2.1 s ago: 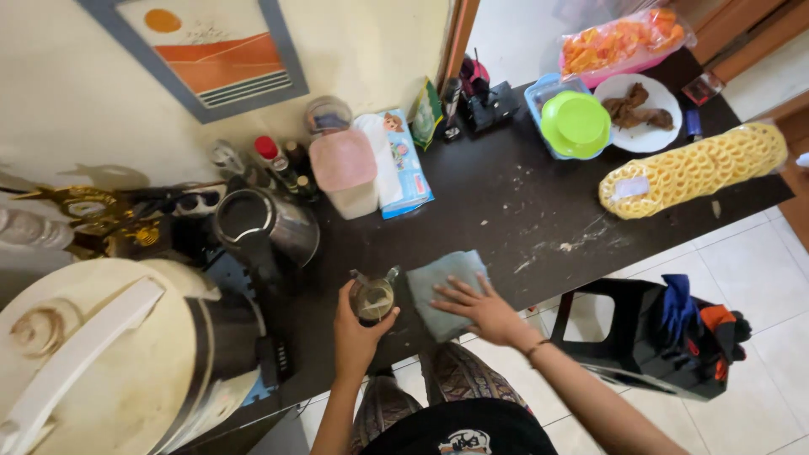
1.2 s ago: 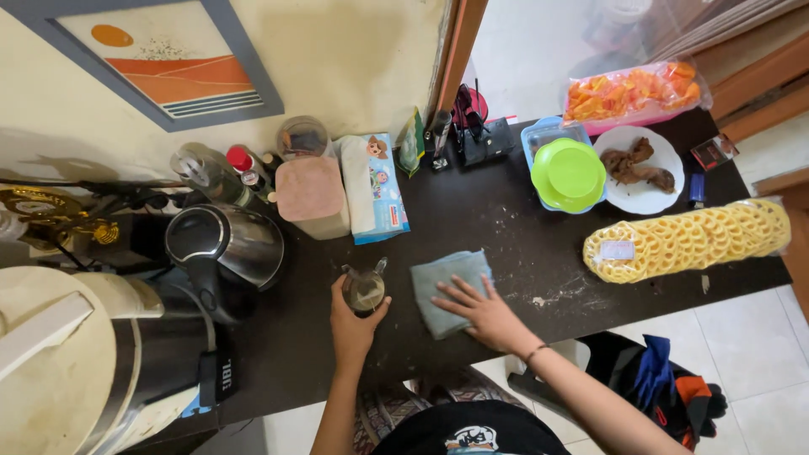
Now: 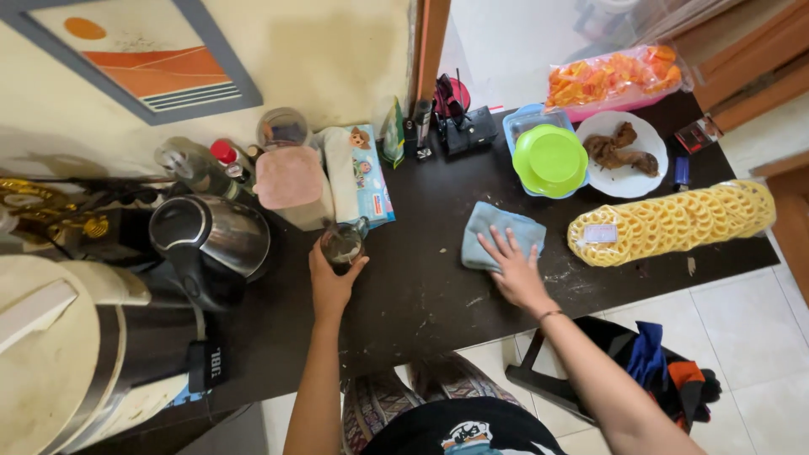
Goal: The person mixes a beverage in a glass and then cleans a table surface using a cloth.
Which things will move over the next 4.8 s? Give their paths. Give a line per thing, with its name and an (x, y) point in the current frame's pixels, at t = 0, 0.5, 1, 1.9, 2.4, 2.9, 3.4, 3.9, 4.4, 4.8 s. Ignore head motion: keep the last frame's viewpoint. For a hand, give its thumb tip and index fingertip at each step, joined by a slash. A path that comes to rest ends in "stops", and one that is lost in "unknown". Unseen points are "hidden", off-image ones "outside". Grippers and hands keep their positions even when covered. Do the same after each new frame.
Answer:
folded light blue cloth: (503, 239) (434, 284) (437, 199) (449, 233) (449, 233) (449, 233) (449, 233) (449, 233) hidden hidden
left hand: (365, 259)/(326, 235) (365, 259)/(326, 233) (366, 264)/(328, 238) (365, 265)/(328, 238) (365, 265)/(327, 237) (364, 266)/(329, 235) (361, 294)/(340, 271) (554, 427)/(560, 414) outside outside
right hand: (491, 275)/(477, 237) (451, 320)/(415, 291) (430, 233)/(415, 200) (372, 217)/(383, 193) (382, 202)/(393, 202) (384, 200)/(393, 200) (431, 276)/(427, 273) outside outside outside

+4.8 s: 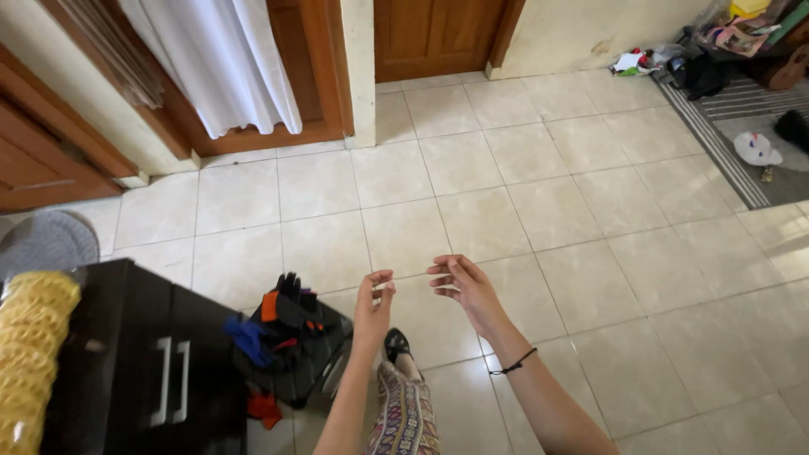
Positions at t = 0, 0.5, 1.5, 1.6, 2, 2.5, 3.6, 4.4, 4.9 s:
left hand: (391, 283)/(389, 274) (343, 118)/(342, 114) (56, 93)/(51, 96) (30, 103)/(25, 106) outside outside outside outside outside
right hand: (454, 260)/(438, 263) (378, 100)/(368, 108) (55, 41)/(55, 54) (21, 46)/(21, 59) outside outside outside outside outside

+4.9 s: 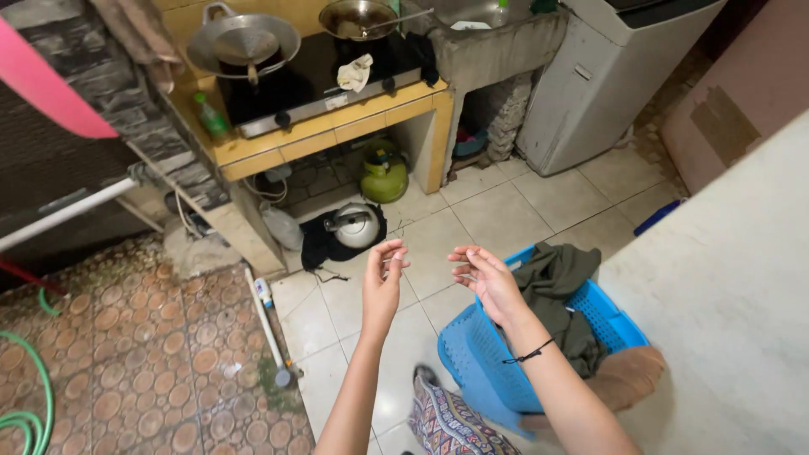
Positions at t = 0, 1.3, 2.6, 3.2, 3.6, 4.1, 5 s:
translucent yellow scalloped plate: hidden outside outside outside outside (350, 146) (356, 434)
left hand: (399, 254)/(400, 243) outside outside outside (342, 6)/(345, 12) (359, 167)/(368, 161) outside
right hand: (471, 252)/(459, 251) outside outside outside outside (337, 94)/(334, 109) (305, 446)/(315, 450)

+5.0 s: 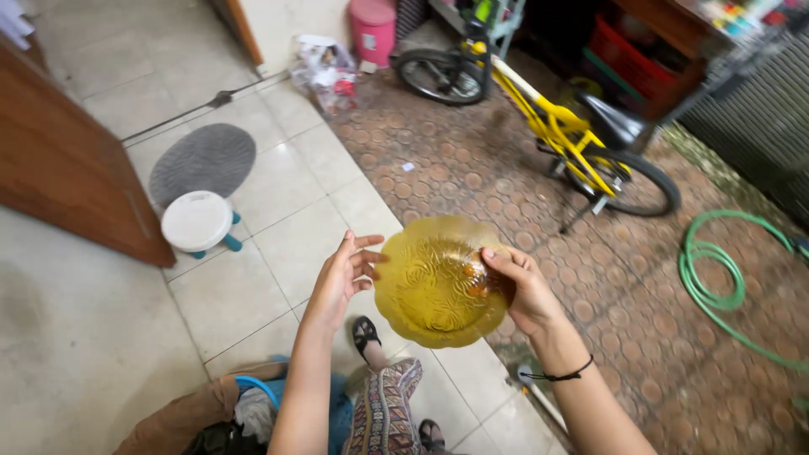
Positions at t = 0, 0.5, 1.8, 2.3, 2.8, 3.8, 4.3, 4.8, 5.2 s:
translucent yellow scalloped plate: (442, 281) (318, 124) outside outside outside outside outside outside outside
left hand: (349, 233)/(383, 245) (244, 109)/(265, 94) outside outside outside outside outside outside outside
right hand: (489, 253)/(478, 254) (352, 90)/(341, 93) outside outside outside outside outside outside outside

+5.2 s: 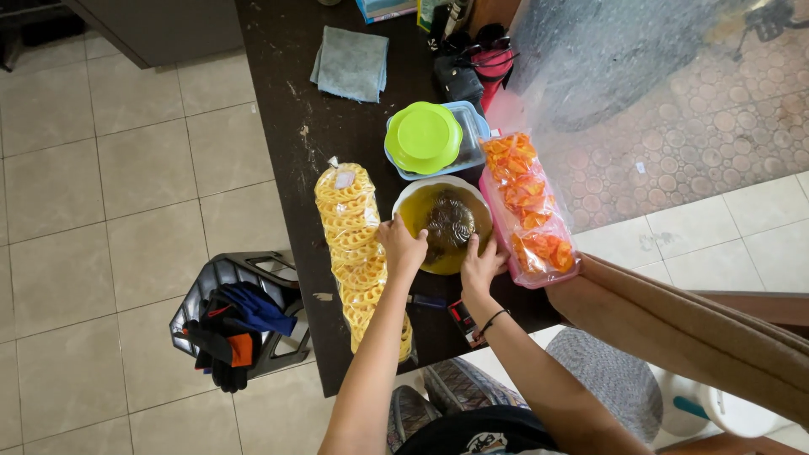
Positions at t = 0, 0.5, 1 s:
left hand: (426, 232)/(397, 213) (441, 249)/(405, 215) (434, 258)/(402, 217)

